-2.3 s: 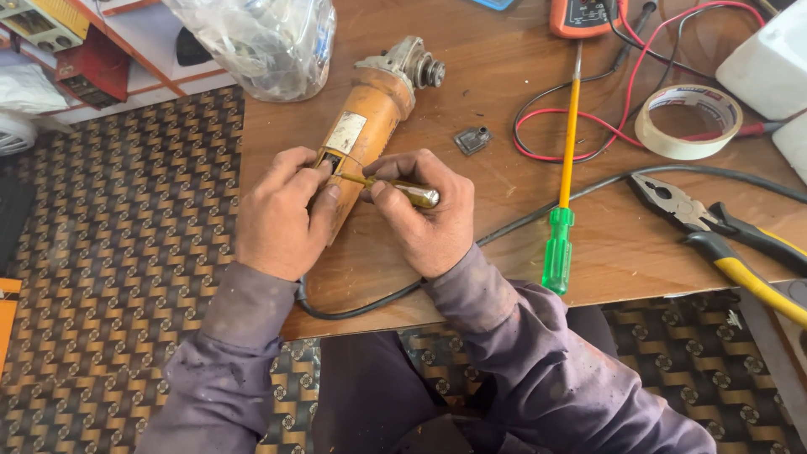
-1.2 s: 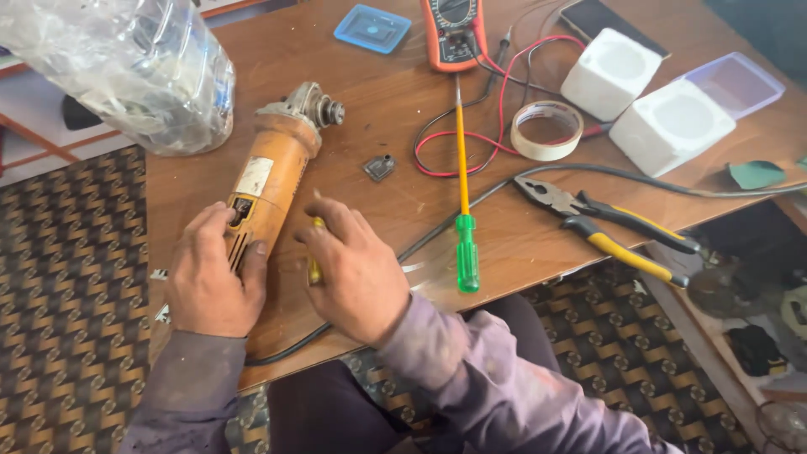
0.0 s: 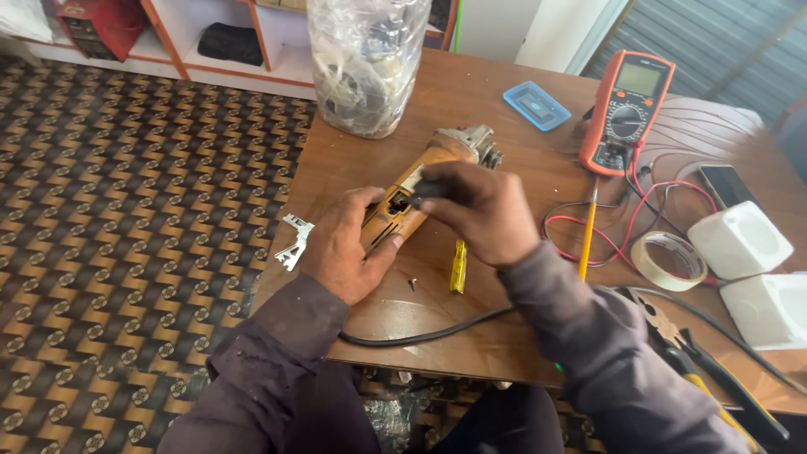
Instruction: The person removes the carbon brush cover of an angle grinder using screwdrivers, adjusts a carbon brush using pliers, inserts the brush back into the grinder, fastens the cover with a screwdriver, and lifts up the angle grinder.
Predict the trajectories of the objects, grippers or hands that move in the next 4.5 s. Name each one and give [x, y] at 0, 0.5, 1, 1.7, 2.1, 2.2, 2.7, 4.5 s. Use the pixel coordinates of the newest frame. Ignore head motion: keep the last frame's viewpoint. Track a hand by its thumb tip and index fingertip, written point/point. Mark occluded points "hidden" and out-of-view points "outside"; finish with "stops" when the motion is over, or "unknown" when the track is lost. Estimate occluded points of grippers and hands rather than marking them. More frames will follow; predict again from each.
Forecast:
black carbon brush cover: [431, 189] [394, 200] stops
long yellow screwdriver with green handle: [585, 252] [585, 252] [585, 252] [585, 252] [583, 283] [582, 279] [588, 276] [632, 111]
left hand: [396, 237]/[377, 191] [395, 236]/[380, 201] [392, 238]/[383, 215] [396, 243]/[395, 214] [425, 279]/[420, 281] [423, 266]/[422, 269] [385, 210]/[388, 197] [384, 214]/[387, 201]
right hand: [429, 208]/[432, 177] [403, 215]/[400, 194] [411, 222]/[394, 205] [584, 323]/[561, 305] [574, 345]/[552, 316] [574, 333]/[559, 309] [575, 320]/[571, 301] [697, 121]/[753, 77]

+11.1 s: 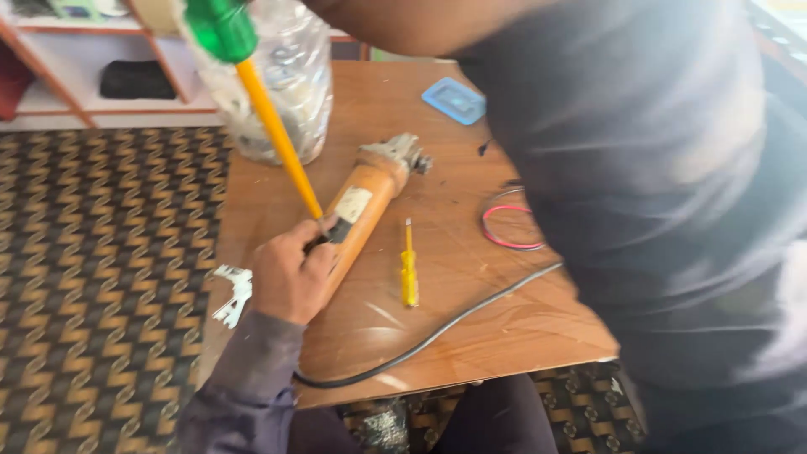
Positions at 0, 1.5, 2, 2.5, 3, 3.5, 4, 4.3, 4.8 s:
orange angle grinder: [359, 208] [359, 208] [362, 204] [363, 203] [365, 202] [359, 234] [370, 205] [369, 208] [425, 266]
black carbon brush cover: [338, 231] [343, 229] [345, 225] [346, 244] [349, 225] [345, 234] [376, 262] [402, 285] [471, 346]
long yellow screwdriver with green handle: hidden hidden hidden hidden [297, 105] [276, 166] [645, 225] [549, 265] [526, 249]
left hand: [329, 243]/[333, 218] [322, 239]/[334, 215] [329, 238]/[338, 213] [349, 264]/[337, 246] [353, 242]/[343, 208] [354, 249]/[339, 225] [381, 242]/[335, 189] [380, 243]/[342, 201] [429, 345]/[424, 234]

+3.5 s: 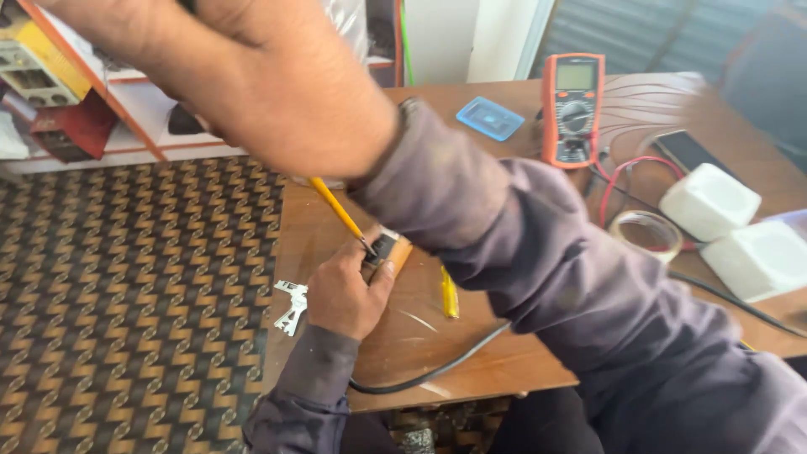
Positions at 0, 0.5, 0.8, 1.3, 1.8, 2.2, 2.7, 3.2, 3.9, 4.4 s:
orange angle grinder: [393, 248] [403, 220] [403, 222] [456, 280] [489, 332] [443, 347] [460, 354] [517, 368] [524, 389] [526, 389]
black carbon brush cover: [380, 248] [409, 275] [435, 298] [501, 357] [459, 389] [428, 412] [489, 452] outside outside outside
long yellow screwdriver with green handle: [323, 192] [711, 259] [612, 295] [581, 276] [556, 274] [538, 258] [594, 368] stops
left hand: [388, 263]/[374, 239] [414, 256]/[370, 205] [413, 257]/[377, 217] [460, 353]/[455, 250] [435, 383]/[501, 321] [406, 394]/[408, 281] [474, 451]/[397, 303] outside/[443, 364] outside/[449, 385] outside/[454, 388]
right hand: [135, 32]/[84, 12] [795, 217]/outside [575, 324]/[591, 307] [538, 332]/[544, 301] [549, 303]/[557, 282] [554, 284]/[550, 269] [539, 409]/[512, 331] outside/[545, 348] outside/[546, 359] outside/[543, 357]

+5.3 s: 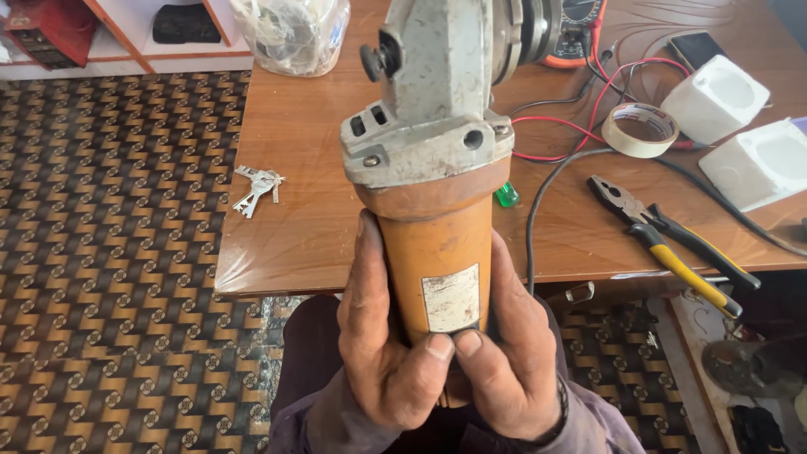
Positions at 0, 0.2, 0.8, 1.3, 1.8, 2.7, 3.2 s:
orange angle grinder: [439, 240] [442, 238] [433, 231] [428, 215] [434, 221] [436, 229] [420, 234]
black carbon brush cover: hidden hidden [456, 342] [454, 325] [473, 311] [458, 325] [451, 332]
left hand: [428, 341]/[361, 228] [431, 330]/[367, 223] [430, 327]/[366, 218] [410, 316]/[368, 211] [424, 325]/[388, 217] [435, 317]/[380, 222] [428, 319]/[362, 219]
right hand: [468, 335]/[481, 225] [469, 325]/[485, 220] [473, 317]/[487, 229] [490, 305]/[476, 216] [463, 325]/[469, 212] [464, 309]/[485, 220] [469, 309]/[481, 231]

